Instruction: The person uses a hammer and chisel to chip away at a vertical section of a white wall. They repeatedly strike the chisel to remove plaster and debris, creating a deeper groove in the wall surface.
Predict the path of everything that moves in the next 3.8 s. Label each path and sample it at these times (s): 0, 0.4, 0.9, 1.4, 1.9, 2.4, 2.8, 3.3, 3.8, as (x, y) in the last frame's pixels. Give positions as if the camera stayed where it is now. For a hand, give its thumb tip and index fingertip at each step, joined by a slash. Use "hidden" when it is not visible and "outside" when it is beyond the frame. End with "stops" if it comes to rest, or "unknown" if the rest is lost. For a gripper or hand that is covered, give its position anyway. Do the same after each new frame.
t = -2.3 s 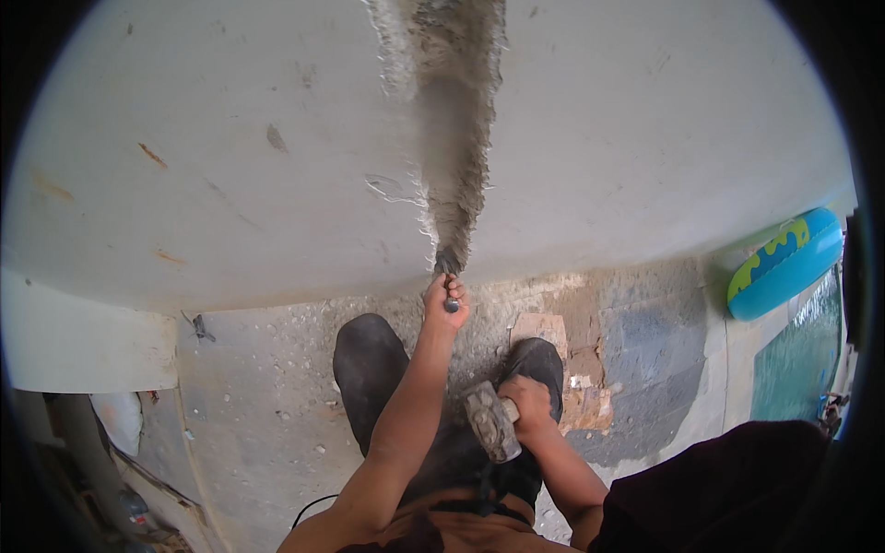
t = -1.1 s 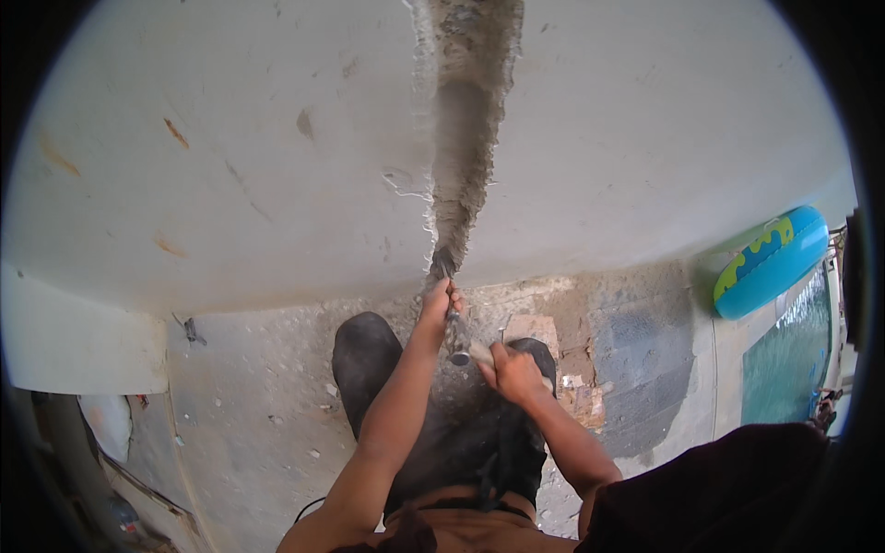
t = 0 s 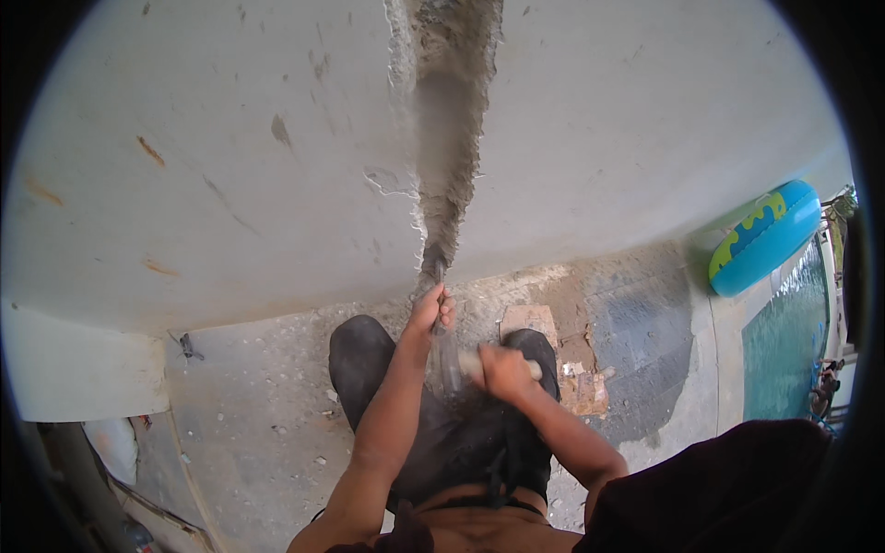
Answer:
metal chisel: (438, 293) (435, 294) (442, 290) (457, 313) (455, 297) (448, 281) (445, 279) (439, 337) (424, 322)
small sledgehammer with wooden handle: (459, 364) (454, 367) (463, 353) (525, 384) (530, 356) (515, 328) (489, 338) (561, 358) (572, 330)
left hand: (443, 283)/(448, 293) (438, 282)/(443, 293) (441, 281)/(452, 290) (445, 298)/(457, 305) (447, 282)/(457, 290) (442, 267)/(453, 272) (436, 270)/(446, 276) (446, 325)/(452, 333) (430, 311)/(438, 321)
right hand: (470, 383)/(482, 369) (472, 382)/(483, 364) (480, 371)/(492, 357) (525, 400)/(537, 397) (534, 370)/(534, 370) (507, 342)/(497, 350) (489, 348)/(488, 350) (554, 373)/(534, 380) (565, 352)/(570, 346)

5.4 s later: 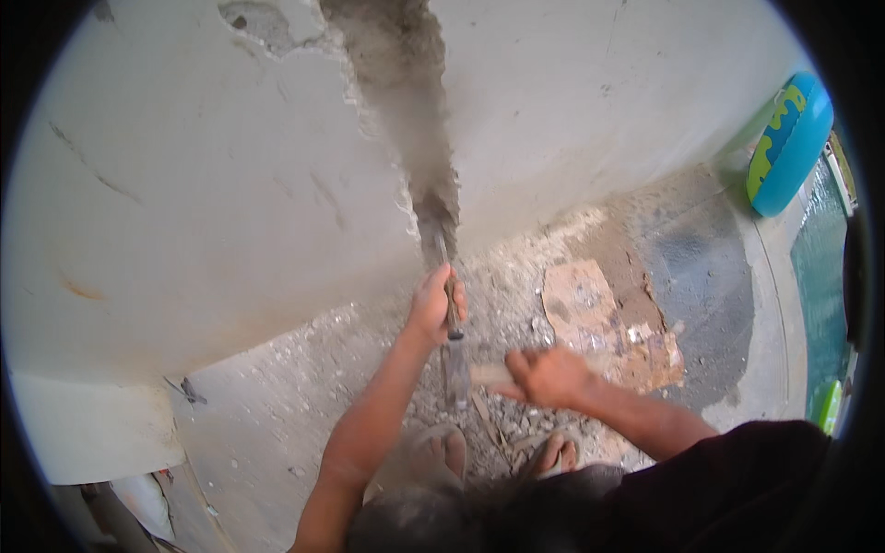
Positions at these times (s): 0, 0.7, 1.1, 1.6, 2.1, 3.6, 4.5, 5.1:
metal chisel: (448, 288) (478, 285) (469, 291) (463, 271) (445, 276) (400, 356) (438, 282) (451, 282)
small sledgehammer with wooden handle: (473, 373) (555, 370) (565, 350) (535, 324) (506, 343) (518, 368) (533, 364) (499, 411)
left hand: (447, 265)/(456, 275) (467, 265)/(478, 273) (458, 270)/(470, 280) (456, 251)/(463, 256) (438, 258)/(448, 266) (406, 326)/(413, 341) (431, 260)/(457, 263) (441, 257)/(462, 264)
right hand: (498, 396)/(522, 371) (542, 391)/(547, 381) (559, 372)/(552, 375) (528, 359)/(526, 345) (514, 369)/(519, 349) (516, 390)/(516, 383) (529, 388)/(527, 385) (507, 422)/(519, 395)

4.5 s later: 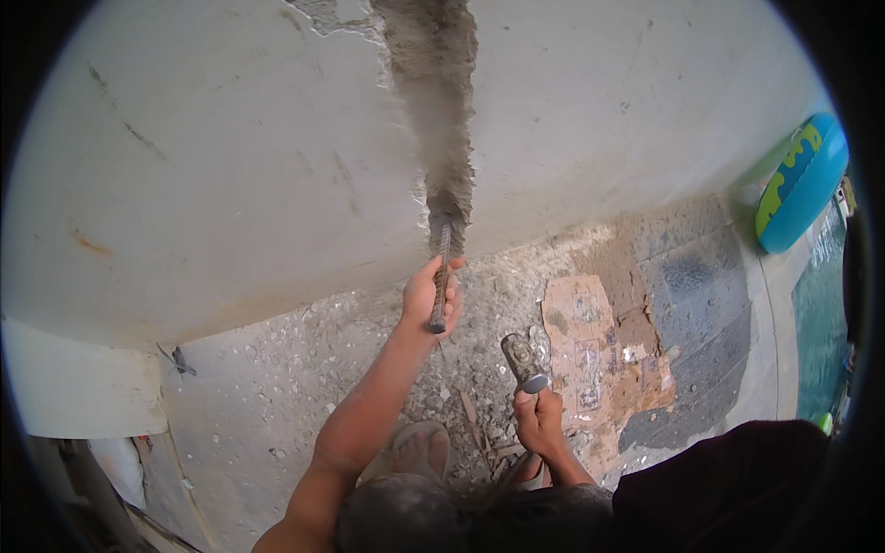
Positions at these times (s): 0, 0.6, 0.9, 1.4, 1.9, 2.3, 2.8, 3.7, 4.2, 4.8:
metal chisel: (441, 279) (454, 280) (450, 278) (458, 278) (460, 297) (468, 284) (466, 289) (468, 287) (469, 268) (453, 295)
small sledgehammer with wooden handle: (526, 371) (487, 412) (465, 372) (484, 377) (516, 381) (544, 403) (537, 376) (551, 355) (529, 341) (535, 367)
left hand: (436, 257)/(461, 262) (447, 254)/(467, 263) (448, 256)/(465, 268) (455, 251)/(471, 263) (445, 271)/(464, 282) (449, 261)/(467, 271) (453, 264)/(470, 276) (460, 267)/(472, 274) (462, 254)/(475, 260) (447, 276)/(460, 286)
right hand: (519, 394)/(517, 391) (494, 424)/(508, 398) (485, 395)/(504, 377) (490, 395)/(513, 374) (514, 401)/(520, 393) (517, 392)/(512, 388) (525, 396)/(518, 389) (549, 368)/(526, 386) (532, 367)/(517, 371) (529, 383)/(516, 403)

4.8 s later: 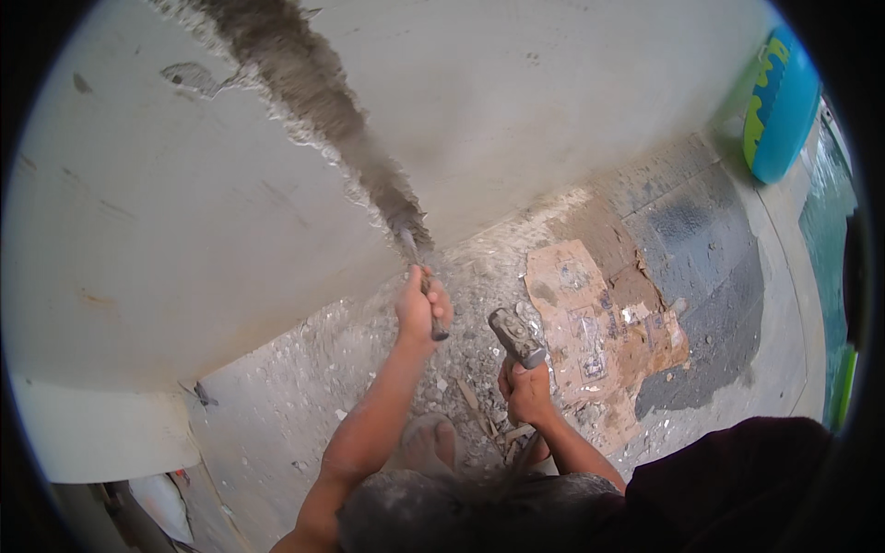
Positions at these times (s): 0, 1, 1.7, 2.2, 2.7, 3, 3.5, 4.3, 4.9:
metal chisel: (423, 286) (416, 309) (423, 343) (434, 288) (438, 238) (445, 220) (427, 217) (430, 255) (432, 259)
small sledgehammer with wooden handle: (517, 344) (517, 368) (522, 364) (544, 341) (558, 319) (584, 306) (474, 236) (542, 355) (521, 430)
left hand: (413, 269)/(428, 276) (421, 311)/(424, 321) (419, 334)/(433, 331) (418, 263)/(431, 267) (415, 223)/(431, 222) (423, 208)/(443, 209) (422, 206)/(440, 205) (417, 241)/(432, 239) (418, 239)/(428, 241)
right hand: (511, 361)/(506, 383) (519, 380)/(509, 406) (508, 389)/(512, 381) (537, 371)/(546, 354) (532, 350)/(538, 314) (520, 342)/(535, 294) (494, 288)/(498, 276) (500, 360)/(513, 366) (501, 398)/(496, 377)

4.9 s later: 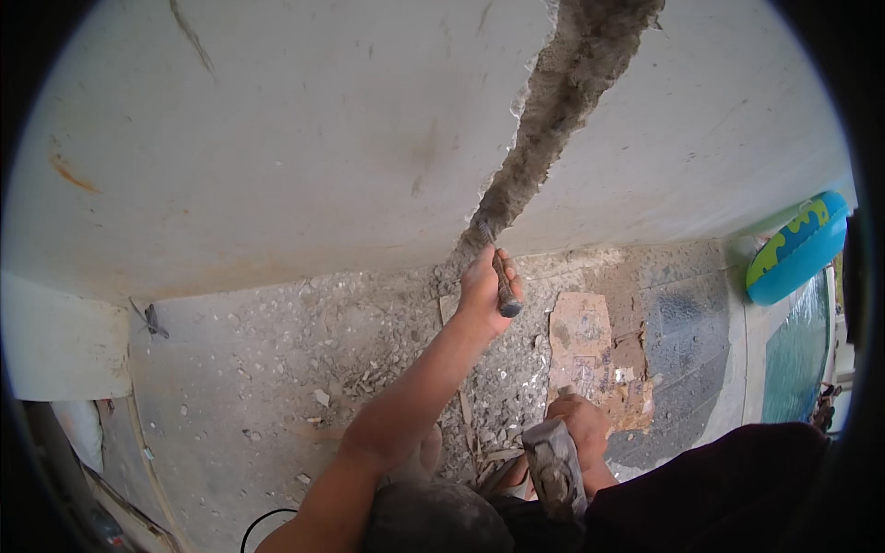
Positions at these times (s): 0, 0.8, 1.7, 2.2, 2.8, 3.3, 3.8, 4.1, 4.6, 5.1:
metal chisel: (499, 272) (506, 253) (508, 260) (480, 313) (482, 283) (469, 277) (461, 280) (458, 274) (455, 273) (447, 280)
small sledgehammer with wooden handle: (556, 463) (552, 323) (562, 341) (556, 374) (519, 358) (498, 356) (490, 392) (481, 359) (478, 365) (479, 344)
left hand: (491, 246)/(504, 253) (501, 237)/(508, 245) (502, 243)/(509, 255) (474, 294)/(484, 298) (475, 260)/(484, 267) (466, 256)/(477, 263) (459, 255)/(472, 263) (457, 253)/(471, 261) (454, 255)/(469, 265) (449, 257)/(463, 268)
right hand: (539, 430)/(547, 412) (546, 370)/(545, 338) (548, 358)/(549, 353) (542, 395)/(540, 392) (516, 385)/(523, 373) (507, 386)/(519, 372) (497, 396)/(513, 382) (494, 390)/(509, 375) (490, 387)/(505, 374) (487, 364)/(475, 388)

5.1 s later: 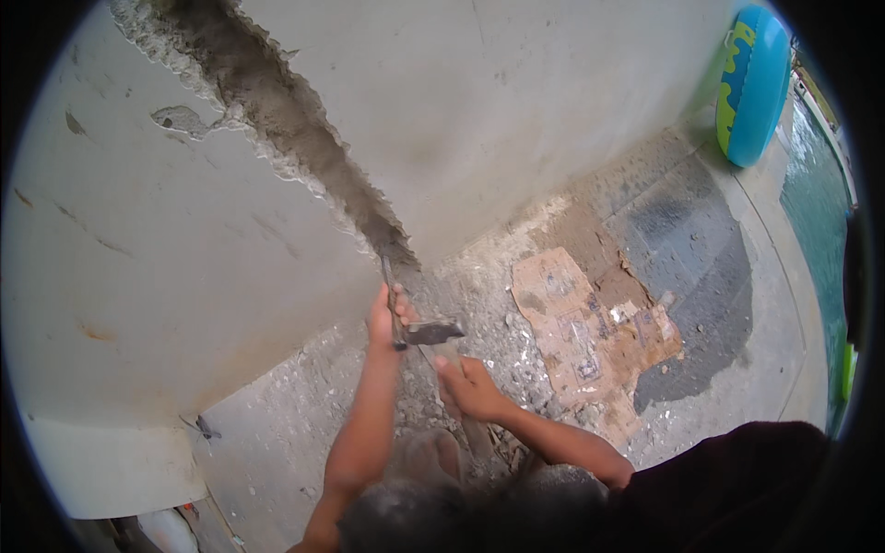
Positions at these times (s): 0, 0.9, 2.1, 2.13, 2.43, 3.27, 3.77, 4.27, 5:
metal chisel: (393, 301) (417, 308) (430, 290) (431, 298) (429, 328) (425, 285) (413, 265) (381, 252) hidden
small sledgehammer with wooden handle: (433, 344) (497, 351) (487, 350) (506, 348) (536, 345) (537, 333) (451, 275) (409, 231) (413, 264)
left hand: (388, 282)/(401, 286) (407, 291)/(424, 299) (414, 273)/(431, 282) (417, 276)/(433, 285) (420, 306)/(430, 311) (404, 266)/(417, 268) (392, 252)/(402, 254) (383, 243)/(388, 241) (359, 231)/(376, 231)
right hand: (446, 359)/(448, 384) (493, 374)/(493, 387) (487, 372)/(495, 363) (494, 372)/(501, 363) (527, 369)/(526, 367) (533, 359)/(524, 354) (463, 313)/(466, 303) (427, 281)/(445, 274) (431, 296)/(448, 287)

